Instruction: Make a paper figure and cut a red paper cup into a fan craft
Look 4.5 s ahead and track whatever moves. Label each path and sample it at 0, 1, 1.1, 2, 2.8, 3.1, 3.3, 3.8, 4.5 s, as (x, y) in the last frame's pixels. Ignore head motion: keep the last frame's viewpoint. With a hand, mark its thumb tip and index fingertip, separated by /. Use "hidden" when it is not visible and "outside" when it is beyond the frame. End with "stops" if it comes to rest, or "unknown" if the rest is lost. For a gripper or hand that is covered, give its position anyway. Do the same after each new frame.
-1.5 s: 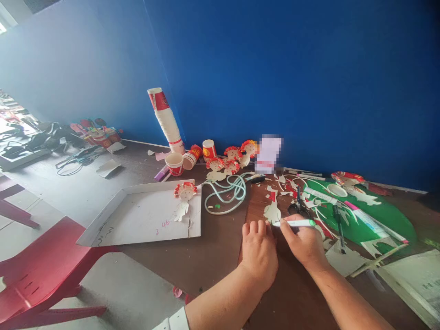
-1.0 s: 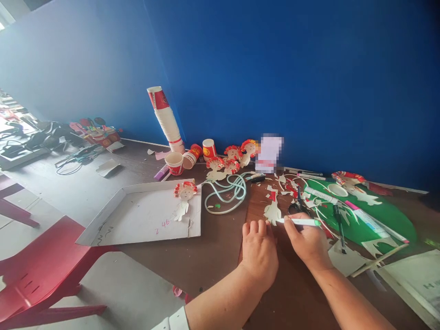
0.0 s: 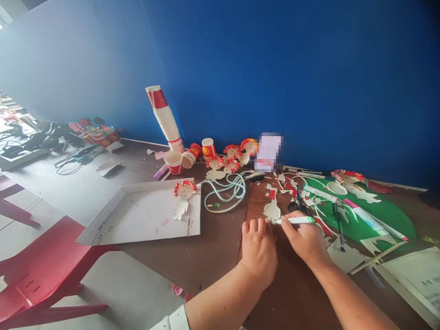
right hand: (283, 217)/(285, 221) (282, 219)/(285, 224) (282, 219)/(284, 224) (280, 219)/(282, 223) (285, 217)/(287, 221) (284, 217)/(286, 220) (282, 217)/(284, 221) (282, 219)/(285, 224) (282, 215)/(284, 208)

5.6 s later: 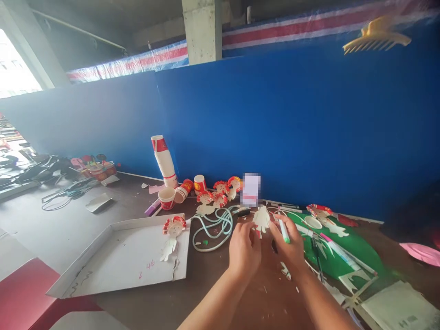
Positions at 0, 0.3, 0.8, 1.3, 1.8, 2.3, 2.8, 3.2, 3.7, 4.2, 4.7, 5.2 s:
left hand: (252, 232)/(256, 224) (247, 216)/(249, 208) (255, 213)/(258, 214) (260, 229)/(261, 220) stops

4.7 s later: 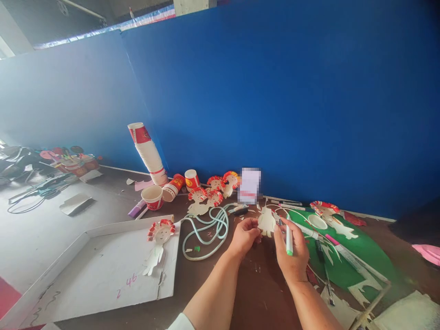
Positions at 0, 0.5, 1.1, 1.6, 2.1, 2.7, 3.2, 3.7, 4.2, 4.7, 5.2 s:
white marker with green end: (289, 238) (288, 239) (289, 239) (289, 238) (287, 239) (285, 239) (285, 238) (284, 238) (287, 245) (288, 270) (281, 262)
white paper figure body cutout: (267, 221) (266, 221) (267, 221) (266, 221) (264, 222) (263, 223) (264, 223) (261, 228) (253, 269) (252, 267) (251, 264)
left hand: (262, 231)/(261, 225) (261, 231)/(261, 225) (261, 232)/(261, 225) (263, 229)/(262, 224) (265, 225)/(261, 225) (262, 221)/(256, 227) (264, 223)/(257, 227) (261, 230)/(257, 228) (245, 272)/(240, 252) (259, 300)/(262, 296) (256, 297)/(262, 281)
right hand: (276, 228)/(282, 219) (276, 228)/(281, 219) (277, 228)/(281, 219) (276, 227)/(281, 220) (274, 228)/(280, 220) (273, 228)/(277, 219) (273, 228)/(277, 220) (274, 229)/(276, 218) (278, 231)/(273, 220) (273, 259)/(275, 254) (268, 263)/(266, 261)

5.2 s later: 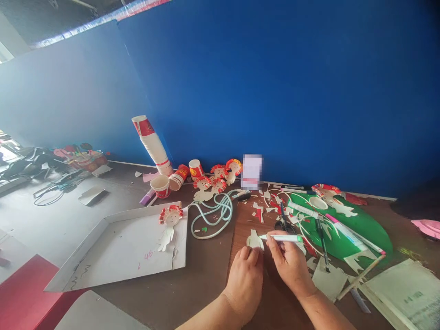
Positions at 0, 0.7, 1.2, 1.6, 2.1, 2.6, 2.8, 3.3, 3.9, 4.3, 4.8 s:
white marker with green end: (281, 237) (275, 236) (273, 236) (271, 235) (277, 237) (273, 236) (271, 237) (272, 237) (275, 237) (273, 238) (269, 238)
right hand: (270, 238)/(268, 237) (264, 237)/(265, 236) (263, 238)/(263, 236) (262, 238)/(262, 236) (265, 237)/(265, 236) (262, 238)/(262, 237) (261, 239)/(261, 237) (262, 239)/(262, 238) (264, 238)/(265, 237) (262, 239)/(263, 237) (260, 240)/(260, 239)

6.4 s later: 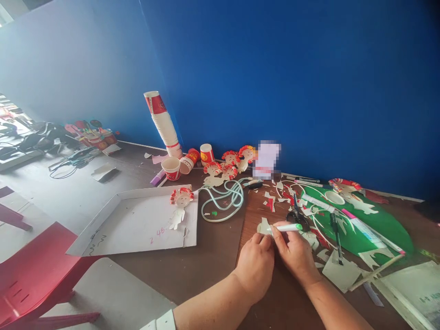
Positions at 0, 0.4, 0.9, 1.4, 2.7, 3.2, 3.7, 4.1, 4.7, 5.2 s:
white marker with green end: (285, 228) (282, 228) (281, 227) (289, 227) (281, 226) (277, 223) (282, 225) (280, 225) (276, 224) (284, 226)

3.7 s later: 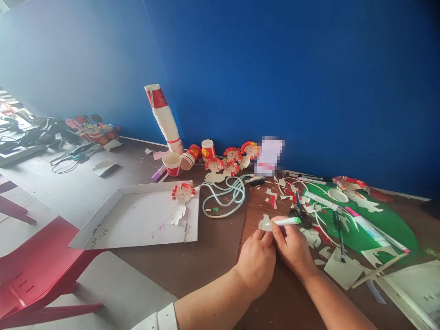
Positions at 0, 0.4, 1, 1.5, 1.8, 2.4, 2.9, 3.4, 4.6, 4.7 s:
white marker with green end: (284, 222) (282, 222) (278, 221) (286, 223) (284, 222) (281, 222) (278, 221) (296, 225) (287, 234) (287, 234)
right hand: (273, 224)/(272, 221) (272, 224)/(271, 222) (269, 224)/(268, 221) (275, 223)/(274, 221) (273, 223)/(272, 221) (271, 223)/(270, 221) (269, 222)/(267, 220) (282, 221)/(280, 213) (278, 228)/(280, 222) (278, 229)/(280, 222)

